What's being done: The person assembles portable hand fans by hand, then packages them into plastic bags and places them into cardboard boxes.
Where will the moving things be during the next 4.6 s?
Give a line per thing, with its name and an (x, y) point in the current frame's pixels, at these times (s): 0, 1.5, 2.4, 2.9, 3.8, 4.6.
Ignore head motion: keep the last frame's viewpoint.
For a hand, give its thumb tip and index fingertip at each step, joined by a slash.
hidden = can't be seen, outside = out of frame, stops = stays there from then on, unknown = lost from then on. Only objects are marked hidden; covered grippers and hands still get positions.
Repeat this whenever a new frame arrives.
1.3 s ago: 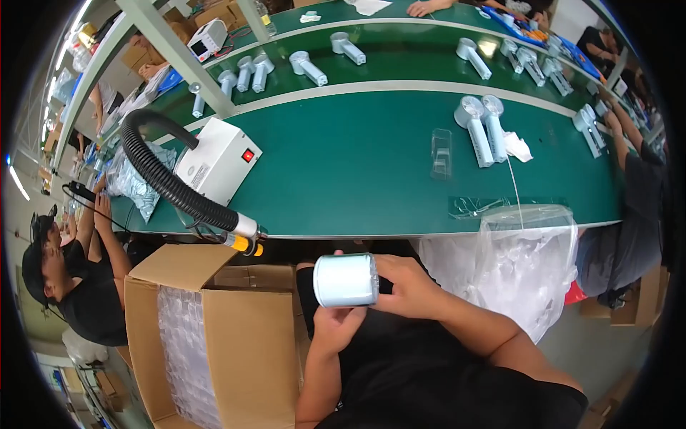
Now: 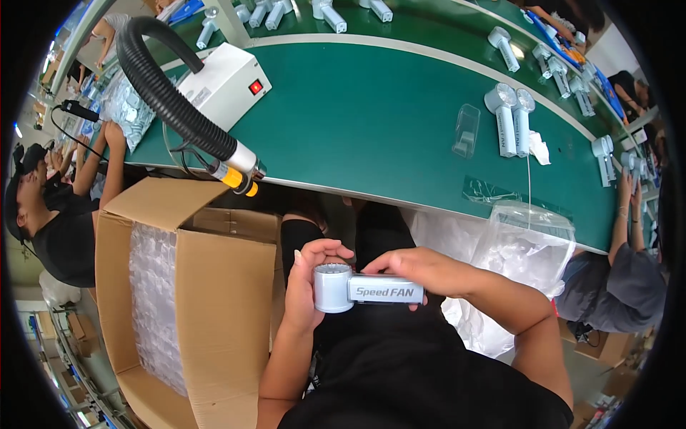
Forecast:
light blue hand fan: (364, 289) (333, 294) (338, 306) (347, 285) (389, 14) (389, 14)
light blue hand fan: (503, 48) (503, 48) (503, 48) (503, 48) (503, 48) (336, 122)
clear plastic cover: (466, 130) (466, 130) (466, 130) (466, 130) (297, 189) (279, 229)
left hand: (294, 250)/(338, 242) (283, 286)/(311, 274) (312, 275)/(343, 277) (309, 257)/(342, 255) (297, 218)/(296, 177) (275, 223)/(272, 203)
right hand: (388, 255)/(368, 274) (374, 260)/(349, 256) (350, 315)/(363, 302) (361, 289)/(368, 277) (401, 3)/(422, 10) (310, 96)/(304, 82)

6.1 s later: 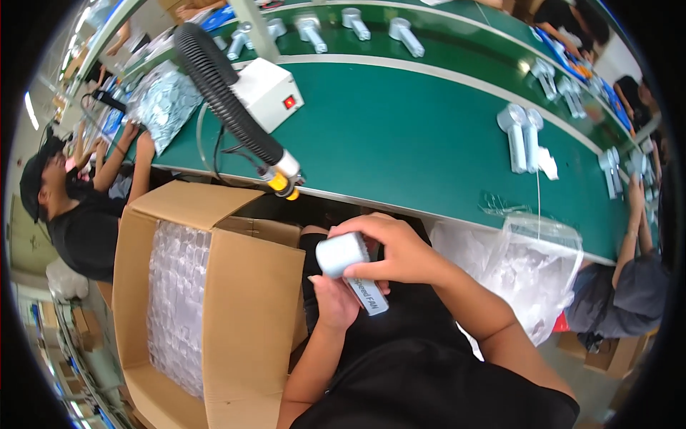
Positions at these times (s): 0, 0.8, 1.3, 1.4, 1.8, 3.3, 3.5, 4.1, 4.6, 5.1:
light blue hand fan: (354, 272) (356, 277) (376, 307) (373, 308) (353, 297) (403, 28) stops
thin translucent plastic bag: hidden hidden hidden hidden hidden hidden hidden (126, 305) (370, 119) (381, 125)
left hand: (304, 277)/(345, 236) (282, 291)/(307, 255) (352, 279)/(378, 285) (349, 282)/(375, 286) (334, 280)/(355, 286) (179, 309)/(173, 291) (180, 306)/(177, 292) (126, 327)/(121, 312) (367, 137)/(359, 120) (372, 145)/(372, 129)
right hand: (355, 274)/(342, 234) (403, 269)/(397, 245) (393, 321)/(409, 305) (387, 322)/(403, 308) (364, 307)/(379, 297) (518, 104)/(506, 88) (537, 126)/(528, 116) (489, 192)/(478, 184) (414, 112)/(412, 118) (413, 102)/(418, 103)

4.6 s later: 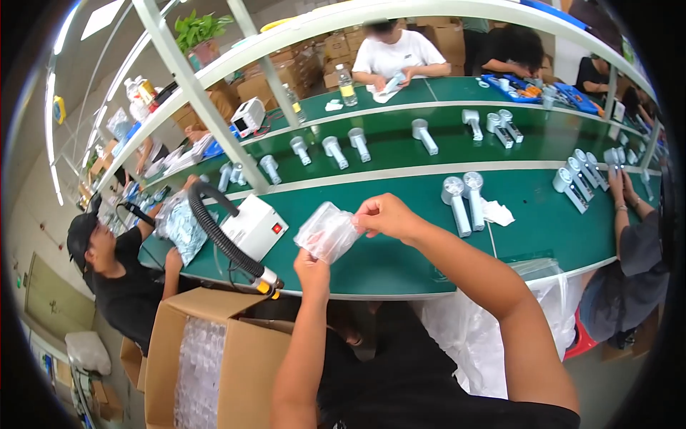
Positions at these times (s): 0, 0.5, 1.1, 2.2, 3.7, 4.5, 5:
thin translucent plastic bag: (327, 232) (346, 231) (347, 230) (341, 222) (340, 224) (338, 193) (340, 209)
left hand: (330, 244)/(324, 233) (344, 248)/(341, 235) (333, 238)/(331, 231) (342, 244)/(339, 234) (310, 242)/(321, 236) (300, 248)/(311, 243) (305, 247)/(314, 240)
right hand: (353, 220)/(356, 224) (366, 206)/(371, 205) (385, 201)/(384, 196) (337, 210)/(342, 208) (367, 230)/(376, 231) (346, 198)/(345, 197) (355, 215)/(355, 214)

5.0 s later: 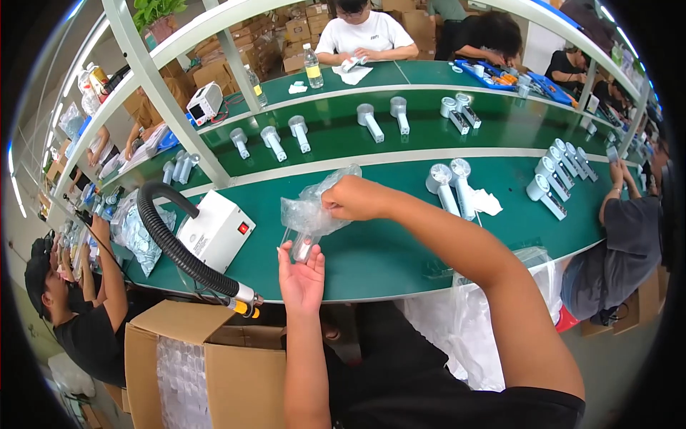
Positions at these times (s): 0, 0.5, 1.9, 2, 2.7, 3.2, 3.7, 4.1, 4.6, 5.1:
thin translucent plastic bag: (317, 206) (361, 176) (413, 271) (406, 273) (436, 329) (442, 311) hidden hidden hidden hidden
clear plastic cover: (300, 240) (304, 237) (287, 251) stops
left hand: (279, 251)/(289, 243) (298, 252)/(305, 243) (391, 283)/(393, 287) (393, 272)/(391, 272) (429, 335)/(432, 330) (436, 310)/(428, 309) (444, 373)/(458, 362) outside/(213, 428) (195, 388)/(179, 376) (193, 396)/(175, 385)
right hand: (335, 212)/(335, 211) (384, 174)/(385, 171) (436, 262)/(434, 262) (425, 284)/(430, 281) (443, 321)/(442, 320) (447, 321)/(451, 315) (475, 351)/(470, 347) (509, 303)/(511, 295) (397, 346)/(392, 350) (393, 292)/(382, 288)

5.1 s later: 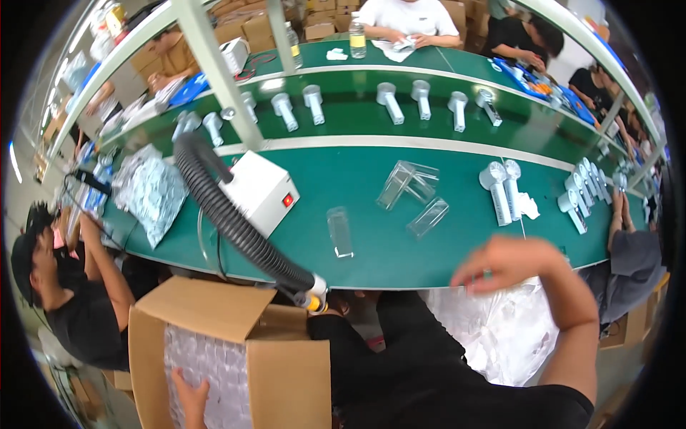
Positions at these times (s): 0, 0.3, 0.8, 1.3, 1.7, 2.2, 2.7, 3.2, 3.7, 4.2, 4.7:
light blue hand fan: (390, 102) (390, 102) (410, 100) (491, 106) (533, 188) (545, 195) stops
light blue hand fan: (421, 99) (421, 99) (435, 97) (508, 101) (546, 187) (558, 196) stops
light blue hand fan: (458, 109) (458, 109) (458, 109) (458, 109) (458, 109) (458, 109) (468, 146) (516, 192) stops
crumpled translucent plastic bag: hidden hidden hidden hidden hidden (249, 403) (395, 252) (423, 241) (384, 230) (392, 236) (392, 221)
left hand: (204, 380)/(182, 367) (202, 374)/(183, 366) (186, 368)/(195, 365) (252, 377)/(241, 368) (322, 389)/(308, 372) (374, 361)/(353, 337) (383, 263)/(377, 237) (406, 256)/(411, 231) (364, 241)/(372, 226) (368, 249)/(375, 231) (372, 248)/(380, 227)
right hand: (473, 289)/(460, 283) (438, 107)/(444, 104) (409, 109)/(421, 108) (500, 129)/(513, 130) (533, 208)/(543, 212) (474, 129)/(476, 118) (479, 166)/(475, 165) (469, 206)/(461, 184) (417, 208)/(421, 201) (424, 123)/(430, 119) (424, 182)/(426, 181)

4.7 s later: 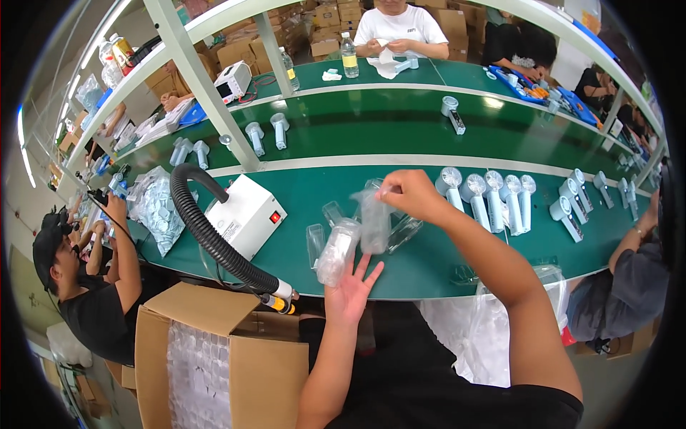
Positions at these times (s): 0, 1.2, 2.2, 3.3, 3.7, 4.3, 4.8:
crumpled translucent plastic bag: (354, 236) (340, 245) (361, 219) (347, 238) (345, 229) (381, 141) (429, 356)
left hand: (335, 261)/(346, 242) (322, 266)/(344, 246) (345, 262)/(368, 253) (359, 263)/(365, 254) (345, 266)/(347, 248) (366, 279)/(334, 253) (430, 319)/(438, 306)
right hand: (381, 199)/(385, 198) (369, 225)/(366, 222) (391, 156)/(383, 157) (361, 214)/(348, 208) (352, 204)/(354, 200) (419, 144)/(421, 140) (434, 317)/(432, 312)

